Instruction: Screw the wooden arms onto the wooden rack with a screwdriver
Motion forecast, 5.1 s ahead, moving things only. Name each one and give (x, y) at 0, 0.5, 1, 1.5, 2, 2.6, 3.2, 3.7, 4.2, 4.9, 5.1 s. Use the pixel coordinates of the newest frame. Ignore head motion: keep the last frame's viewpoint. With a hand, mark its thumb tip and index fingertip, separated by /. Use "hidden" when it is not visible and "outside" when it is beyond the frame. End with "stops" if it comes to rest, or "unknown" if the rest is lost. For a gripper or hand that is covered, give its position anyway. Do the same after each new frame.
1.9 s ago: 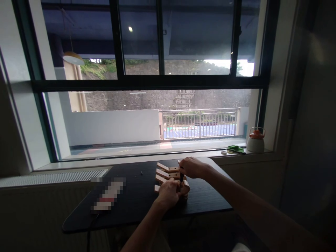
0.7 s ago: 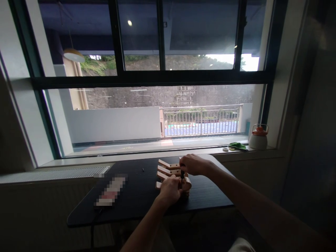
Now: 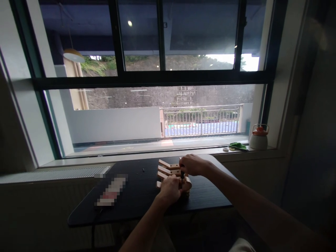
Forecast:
wooden rack with hook arms: (175, 175) (175, 176) (174, 176) (174, 178) (174, 182) (181, 175) (178, 174) stops
black-handled screwdriver: (182, 174) (183, 175) (180, 174) (180, 176) (181, 180) (190, 174) (184, 189) (181, 194) (181, 194) stops
left hand: (183, 190)/(181, 188) (180, 192)/(178, 190) (180, 191)/(179, 190) (176, 190)/(179, 189) (162, 204)/(160, 192) (173, 178)/(169, 172) (168, 183)/(161, 167) (171, 191)/(166, 177) stops
right hand: (182, 169)/(182, 170) (184, 171)/(182, 171) (179, 173)/(179, 172) (178, 172)/(178, 170) (177, 171)/(177, 170) (189, 165)/(189, 168) (185, 188)/(183, 188) (185, 198)/(180, 192) (184, 197)/(178, 191) stops

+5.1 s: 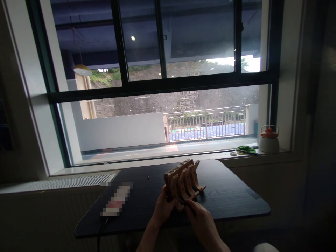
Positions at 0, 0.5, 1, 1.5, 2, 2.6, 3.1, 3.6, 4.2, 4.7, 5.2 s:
right hand: (189, 206)/(184, 201) (187, 206)/(180, 203) (188, 208)/(180, 205) (184, 204)/(183, 197) (193, 211)/(187, 203) (193, 211)/(188, 206) (193, 212)/(186, 204) (194, 210)/(184, 203) (193, 212)/(183, 201) (192, 209)/(185, 200) (190, 208)/(183, 201)

